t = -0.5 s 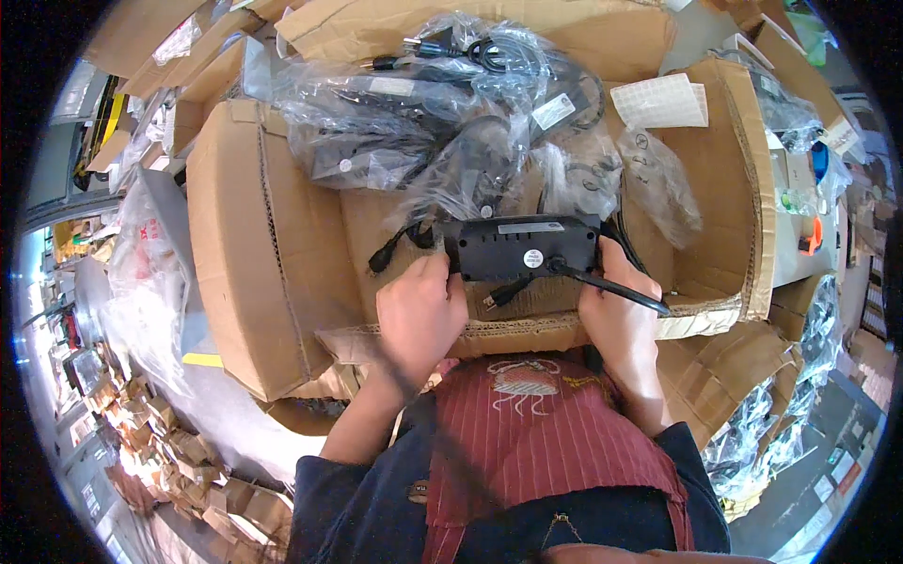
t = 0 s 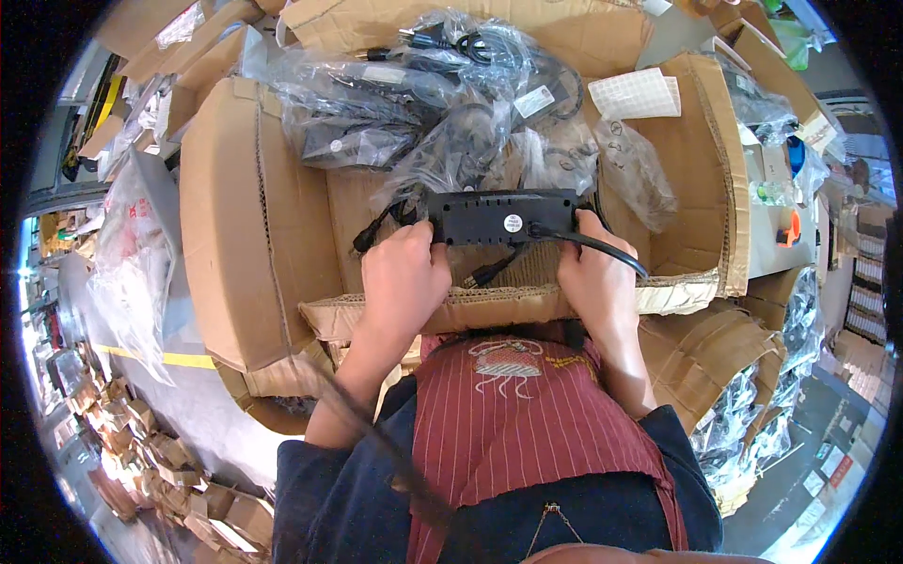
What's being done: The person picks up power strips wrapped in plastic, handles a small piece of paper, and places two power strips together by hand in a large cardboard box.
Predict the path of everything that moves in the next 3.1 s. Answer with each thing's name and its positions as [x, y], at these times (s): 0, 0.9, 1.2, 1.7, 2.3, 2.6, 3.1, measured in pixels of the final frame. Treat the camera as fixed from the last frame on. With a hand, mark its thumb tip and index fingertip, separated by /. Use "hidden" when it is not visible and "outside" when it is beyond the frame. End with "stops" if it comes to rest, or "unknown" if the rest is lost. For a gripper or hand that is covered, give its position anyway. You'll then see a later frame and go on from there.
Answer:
black power strip with cord: [502, 217] [502, 205] [504, 207] [505, 222] [511, 220] [499, 235] [536, 220]
left hand: [436, 247]/[424, 246] [449, 242]/[431, 205] [444, 243]/[426, 196] [414, 247]/[409, 211] [419, 258]/[413, 209] [423, 272]/[417, 211] [521, 234]/[515, 142]
right hand: [573, 241]/[576, 220] [565, 240]/[585, 199] [570, 244]/[588, 199] [582, 246]/[595, 204] [570, 258]/[600, 187] [557, 268]/[580, 185] [549, 291]/[572, 226]

